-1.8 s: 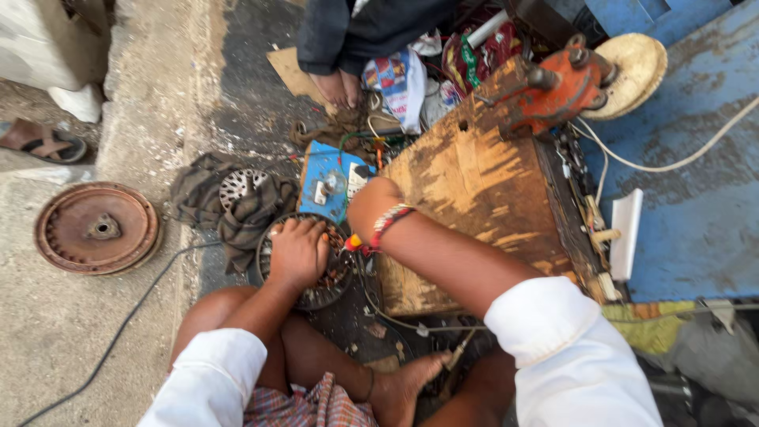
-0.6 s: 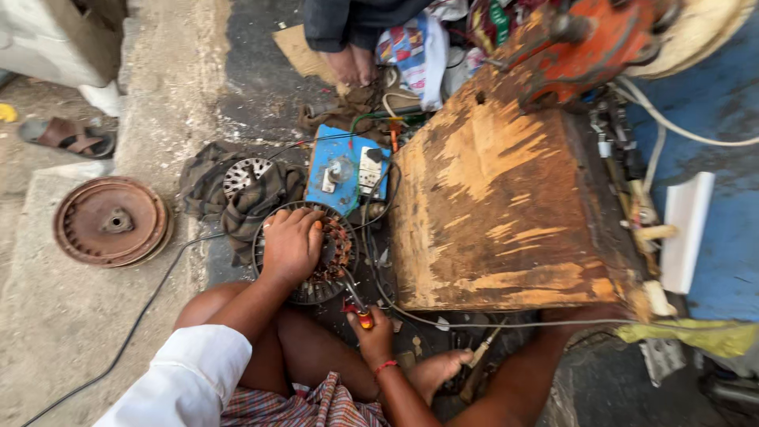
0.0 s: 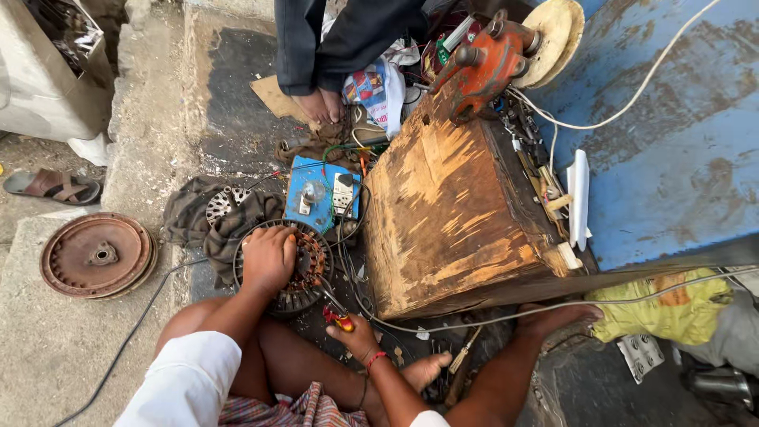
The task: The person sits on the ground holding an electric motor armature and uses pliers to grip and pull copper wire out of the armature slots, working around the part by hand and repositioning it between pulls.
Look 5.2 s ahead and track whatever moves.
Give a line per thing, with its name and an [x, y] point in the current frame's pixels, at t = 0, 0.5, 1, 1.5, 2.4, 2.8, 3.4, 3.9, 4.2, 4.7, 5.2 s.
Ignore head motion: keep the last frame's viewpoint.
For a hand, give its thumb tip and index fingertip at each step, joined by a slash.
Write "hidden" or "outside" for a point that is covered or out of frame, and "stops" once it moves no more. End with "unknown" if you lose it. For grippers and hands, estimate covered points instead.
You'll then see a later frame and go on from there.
red and yellow handled cutting pliers: [338, 313] [336, 313] [348, 316] [364, 279] [354, 259] [364, 303] [338, 321] [363, 300] [360, 300] [339, 305] [367, 308]
right hand: [313, 320]/[321, 318] [314, 313]/[323, 308] [343, 323]/[363, 329] [386, 288]/[393, 281] [379, 249]/[383, 248] [361, 313]/[378, 307] [315, 317]/[322, 323] [359, 308]/[381, 307] [350, 307]/[374, 309] [318, 293]/[322, 301] [354, 310]/[356, 318]

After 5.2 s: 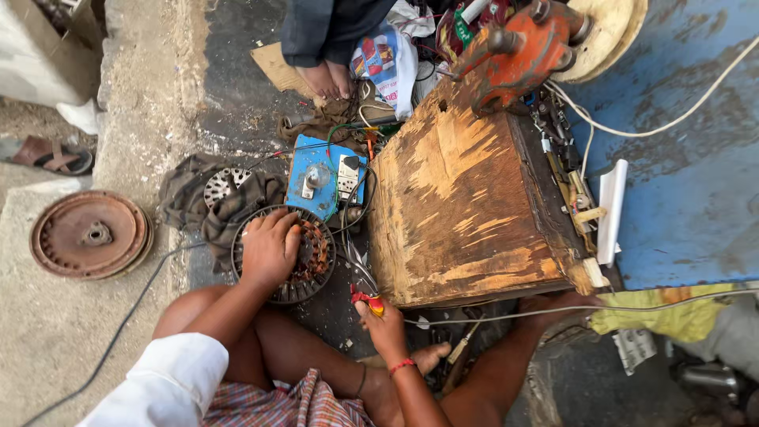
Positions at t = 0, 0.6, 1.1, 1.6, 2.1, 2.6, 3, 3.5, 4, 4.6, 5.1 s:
red and yellow handled cutting pliers: [369, 298] [379, 291] [376, 296] [368, 288] [362, 283] [352, 306] [358, 298] [349, 290] [357, 305] [358, 290] [361, 280]
left hand: [300, 222]/[297, 206] [302, 286]/[307, 219] [287, 296]/[310, 220] [289, 225]/[285, 204] [287, 225]/[290, 208] [287, 229]/[295, 212] [285, 222]/[292, 207] [286, 223]/[293, 209] [287, 227]/[293, 209] [285, 221]/[289, 203] [285, 227]/[287, 206]
right hand: [356, 300]/[358, 307] [382, 310]/[376, 306] [376, 315]/[380, 302] [370, 305]/[371, 280] [358, 299]/[366, 281] [342, 309]/[358, 306] [365, 334]/[361, 293] [375, 316]/[360, 284] [367, 323]/[366, 299] [356, 308]/[366, 300] [372, 295]/[384, 287]

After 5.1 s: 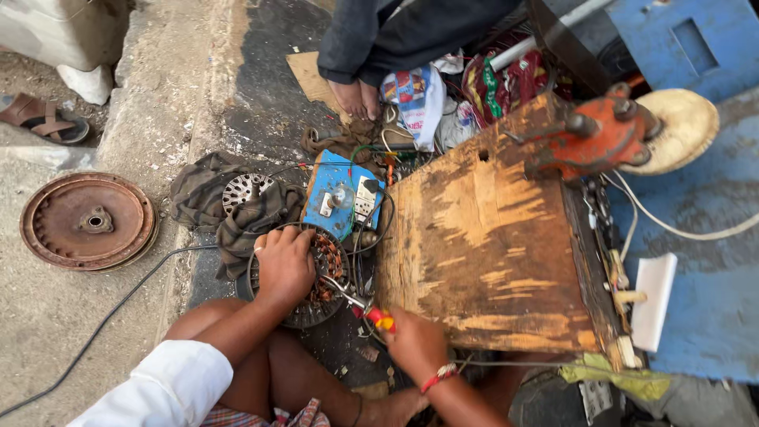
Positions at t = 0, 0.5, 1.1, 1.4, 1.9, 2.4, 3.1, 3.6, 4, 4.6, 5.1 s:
round motor armature with copper windings: [298, 275] [303, 276] [297, 271] [301, 272] [299, 273] [300, 274] [309, 272] [305, 274] [313, 294] [314, 298] [313, 301]
red and yellow handled cutting pliers: [370, 311] [358, 329] [369, 297] [372, 312] [367, 321] [378, 303] [377, 306] [361, 321] [358, 349] [372, 340] [380, 332]
left hand: [307, 248]/[312, 227] [318, 252]/[323, 228] [320, 233]/[316, 219] [325, 246]/[320, 224] [328, 313]/[331, 239] [333, 301]/[328, 241] [333, 308]/[336, 241] [343, 243]/[335, 228] [352, 251]/[347, 245] [350, 257]/[343, 248] [353, 260]/[343, 251]
right hand: [380, 328]/[392, 322] [350, 337]/[365, 333] [381, 321]/[394, 309] [378, 334]/[391, 314] [369, 340]/[385, 332] [395, 326]/[401, 312] [391, 332]/[398, 318] [365, 347]/[378, 338] [353, 372]/[371, 364] [379, 365]/[392, 351] [399, 355]/[405, 342]

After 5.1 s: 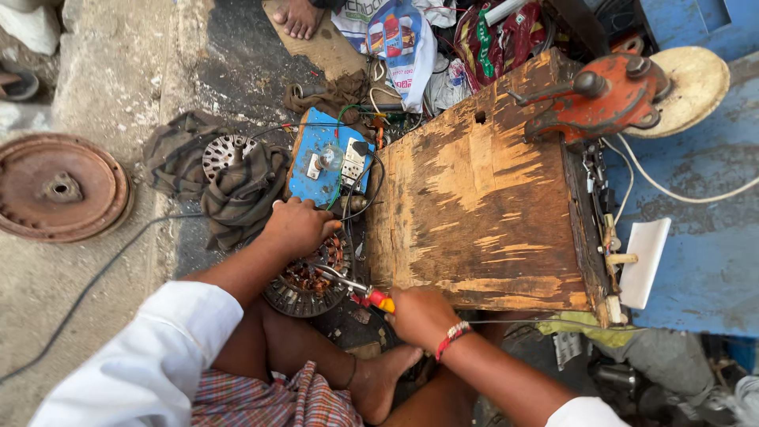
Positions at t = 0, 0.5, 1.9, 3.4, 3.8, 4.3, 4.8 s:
red and yellow handled cutting pliers: [372, 295] [345, 326] [374, 290] [352, 300] [357, 294] [358, 297] [369, 293]
left hand: [344, 225]/[333, 216] [350, 241]/[329, 210] [344, 226]/[332, 220] [331, 239]/[322, 210] [340, 273]/[321, 205] [317, 291]/[312, 210] [315, 290]/[327, 224]
right hand: [391, 317]/[397, 304] [340, 337]/[356, 337] [388, 310]/[397, 296] [350, 322]/[351, 302] [361, 315]/[358, 300] [359, 319]/[356, 306] [377, 318]/[381, 300]

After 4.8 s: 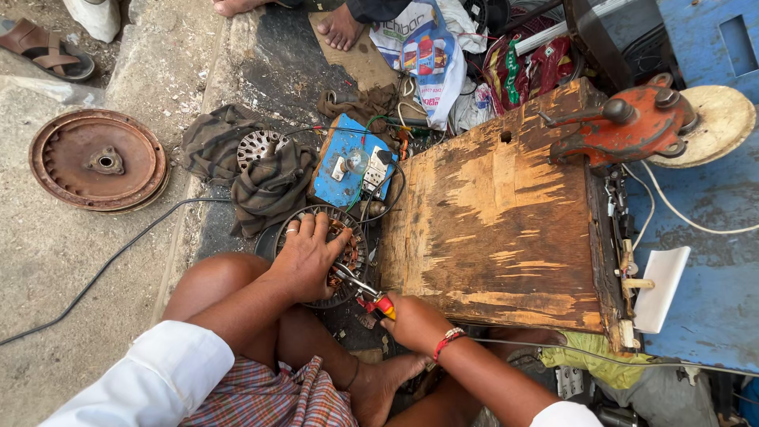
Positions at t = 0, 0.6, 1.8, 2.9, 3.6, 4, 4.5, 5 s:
red and yellow handled cutting pliers: [378, 300] [369, 307] [349, 333] [370, 295] [354, 307] [368, 293] [381, 280] [363, 301]
left hand: [327, 290]/[346, 227] [349, 267]/[347, 213] [349, 230]/[342, 212] [341, 211]/[332, 204] [346, 210]/[335, 204] [345, 209]/[333, 203] [342, 204]/[331, 201] [336, 294]/[342, 217]
right hand: [384, 325]/[389, 308] [366, 329]/[374, 315] [344, 342]/[355, 343] [369, 311]/[385, 307] [346, 320]/[357, 307] [367, 311]/[378, 297] [390, 299]/[396, 285] [354, 313]/[377, 313]

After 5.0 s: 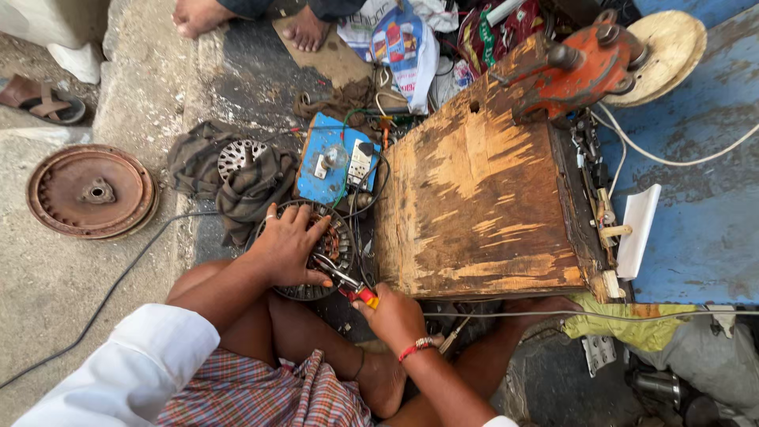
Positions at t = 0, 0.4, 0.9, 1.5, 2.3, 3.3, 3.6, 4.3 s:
red and yellow handled cutting pliers: [362, 292] [354, 298] [369, 276] [365, 286] [376, 278] [354, 306] [349, 310] [350, 302]
left hand: [329, 288]/[326, 212] [323, 287]/[326, 221] [323, 284]/[332, 214] [329, 288]/[337, 216] [334, 225]/[328, 214] [338, 218]/[313, 186] [333, 214]/[310, 199] [332, 215]/[308, 195]
right hand: [354, 305]/[378, 302] [344, 319]/[353, 323] [390, 282]/[393, 280] [377, 300]/[382, 288] [403, 288]/[396, 277] [354, 315]/[366, 300] [342, 322]/[359, 321] [347, 313]/[364, 307]

